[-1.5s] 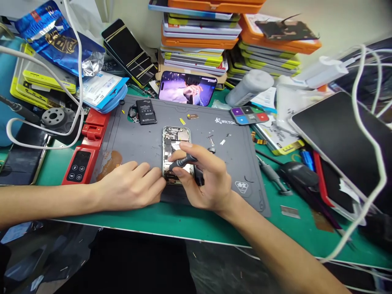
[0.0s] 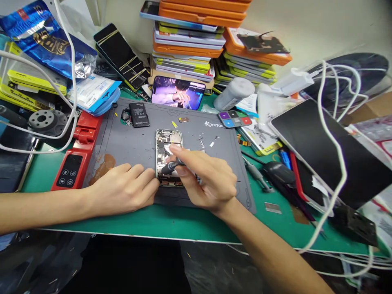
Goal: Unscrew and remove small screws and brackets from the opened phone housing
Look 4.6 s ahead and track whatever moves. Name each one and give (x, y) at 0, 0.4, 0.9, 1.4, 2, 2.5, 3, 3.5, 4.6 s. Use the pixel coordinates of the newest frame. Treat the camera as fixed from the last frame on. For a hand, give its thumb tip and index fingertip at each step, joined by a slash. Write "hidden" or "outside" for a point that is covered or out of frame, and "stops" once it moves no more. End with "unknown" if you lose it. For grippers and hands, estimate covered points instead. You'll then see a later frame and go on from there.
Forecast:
gray precision screwdriver: (172, 165) (171, 165) (171, 164) (171, 165) (170, 163) (190, 137) (175, 149) (171, 155) (174, 151)
left hand: (156, 184)/(142, 188) (154, 183)/(142, 188) (154, 184)/(144, 186) (154, 185)/(145, 185) (155, 185)/(146, 185) (153, 181)/(157, 168) (154, 183)/(158, 170) (153, 184)/(155, 173) (154, 181)/(152, 176)
right hand: (180, 167)/(174, 147) (183, 163)/(173, 147) (174, 167)/(167, 148) (172, 168)/(166, 149) (166, 171)/(165, 149) (187, 146)/(206, 113) (174, 158)/(179, 129) (164, 163)/(166, 141) (169, 163)/(175, 133)

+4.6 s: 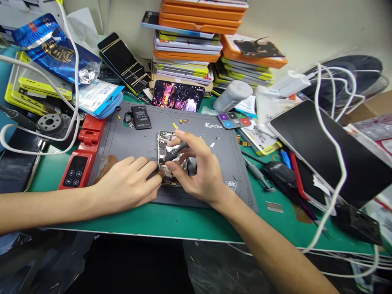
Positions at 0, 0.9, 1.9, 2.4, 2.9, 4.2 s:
gray precision screwdriver: (176, 151) (183, 162) (182, 150) stops
left hand: (156, 181)/(154, 176) (161, 180)/(157, 173) (157, 183)/(158, 173) (157, 183)/(158, 174) (157, 182)/(159, 171) (132, 208)/(139, 212)
right hand: (171, 163)/(177, 133) (180, 172)/(191, 142) (178, 160)/(184, 131) (180, 161)/(185, 132) (171, 160)/(175, 140) (175, 161)/(178, 136)

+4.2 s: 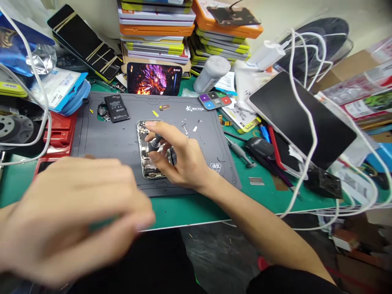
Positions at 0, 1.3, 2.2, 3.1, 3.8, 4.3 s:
gray precision screwdriver: (155, 143) (158, 144) (157, 143) (165, 140) (168, 137) (165, 139)
small silver metal bracket: hidden hidden hidden hidden (135, 147) (124, 144)
left hand: (108, 214)/(120, 215) (137, 162)/(138, 161) (140, 161)/(142, 161) (143, 162)/(142, 161) (132, 148)/(128, 148) (122, 142)/(117, 143)
right hand: (153, 155)/(146, 128) (157, 155)/(165, 120) (159, 149)/(155, 120) (165, 147)/(166, 117) (165, 146)/(171, 114) (163, 147)/(165, 118)

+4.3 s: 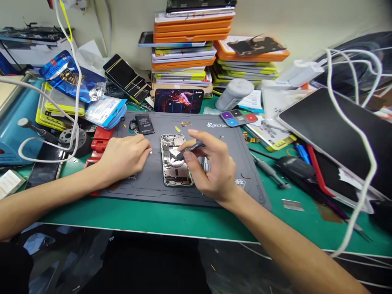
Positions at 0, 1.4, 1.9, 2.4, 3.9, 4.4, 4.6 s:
gray precision screwdriver: (189, 149) (191, 151) (191, 155) (191, 156) (177, 166) (173, 170) (172, 170)
left hand: (149, 150)/(144, 151) (155, 151)/(154, 149) (154, 147)/(151, 146) (144, 142)/(144, 144) (158, 174)/(157, 175) stops
right hand: (186, 156)/(190, 133) (187, 160)/(190, 138) (187, 161)/(189, 138) (187, 163)/(191, 140) (178, 171)/(172, 150) (180, 175)/(165, 160) (181, 177)/(167, 159)

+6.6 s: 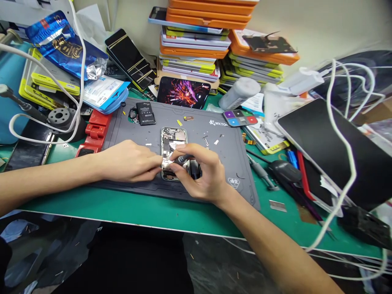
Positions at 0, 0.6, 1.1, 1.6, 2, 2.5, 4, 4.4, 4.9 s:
gray precision screwdriver: (181, 159) (179, 163) (184, 156) (188, 156) (197, 151) (191, 152) (195, 158) (195, 159) (200, 157)
left hand: (157, 169)/(154, 169) (158, 170)/(154, 169) (161, 168)/(157, 165) (160, 166)/(161, 164) (158, 164)/(161, 164) (166, 170)/(163, 168) (168, 171)/(163, 168) (168, 170)/(165, 165) (163, 170)/(163, 170)
right hand: (172, 166)/(176, 148) (184, 170)/(173, 151) (176, 163)/(181, 140) (177, 165)/(195, 145) (187, 157)/(198, 136) (182, 160)/(189, 139) (187, 163)/(204, 145) (186, 163)/(204, 146) (190, 161)/(208, 142)

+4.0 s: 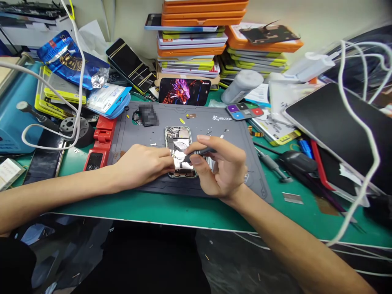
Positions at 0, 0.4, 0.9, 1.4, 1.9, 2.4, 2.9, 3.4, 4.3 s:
gray precision screwdriver: (199, 154) (199, 154) (203, 152) (211, 147) (210, 147) (210, 141) stops
left hand: (174, 169)/(170, 166) (174, 168)/(171, 163) (170, 168)/(170, 168) (170, 166)/(166, 168) (172, 168)/(173, 168) (145, 131)/(141, 132) (143, 135)/(140, 138) (142, 133)/(145, 135) (161, 144)/(152, 143)
right hand: (192, 159)/(205, 141) (191, 159)/(206, 142) (195, 157)/(209, 137) (201, 153)/(227, 133) (201, 153)/(215, 134) (201, 148)/(220, 124) (200, 148)/(217, 125) (200, 148)/(211, 126) (199, 148)/(214, 123)

